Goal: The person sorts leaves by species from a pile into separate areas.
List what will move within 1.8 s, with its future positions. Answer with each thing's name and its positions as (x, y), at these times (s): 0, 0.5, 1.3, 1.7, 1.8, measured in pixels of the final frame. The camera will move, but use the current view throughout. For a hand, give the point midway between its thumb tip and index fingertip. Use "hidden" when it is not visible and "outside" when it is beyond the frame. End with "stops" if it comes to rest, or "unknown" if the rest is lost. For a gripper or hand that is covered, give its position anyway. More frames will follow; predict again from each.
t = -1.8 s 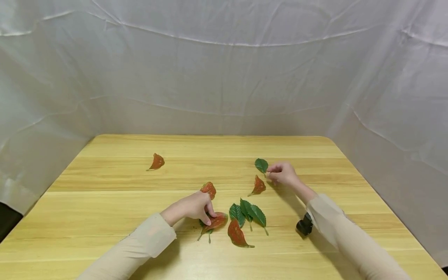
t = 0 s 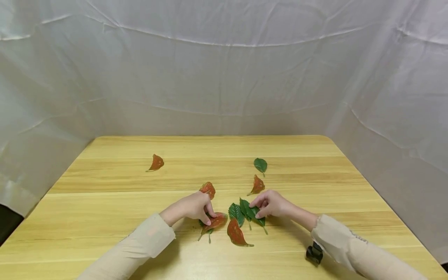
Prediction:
left hand: (214, 221) (219, 209) (234, 186) (239, 180) (241, 179)

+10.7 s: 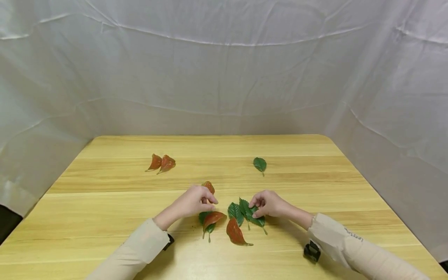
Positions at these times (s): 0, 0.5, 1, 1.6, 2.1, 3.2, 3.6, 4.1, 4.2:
long green leaf: (257, 217) (257, 217) (257, 217) (256, 217) (257, 215) (263, 182) (269, 173) (271, 163) (272, 162)
left hand: (217, 207) (216, 216) (214, 220) stops
right hand: (253, 213) (253, 213) (253, 213) (253, 212) (254, 207) (266, 180) (271, 171) (275, 162) (276, 161)

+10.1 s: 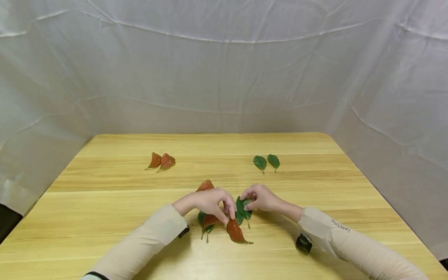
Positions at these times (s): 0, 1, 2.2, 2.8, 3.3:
large red leaf: (235, 232) (244, 225) (240, 197) (224, 183) (208, 171)
left hand: (232, 221) (236, 225) (236, 203) (222, 187) (205, 171)

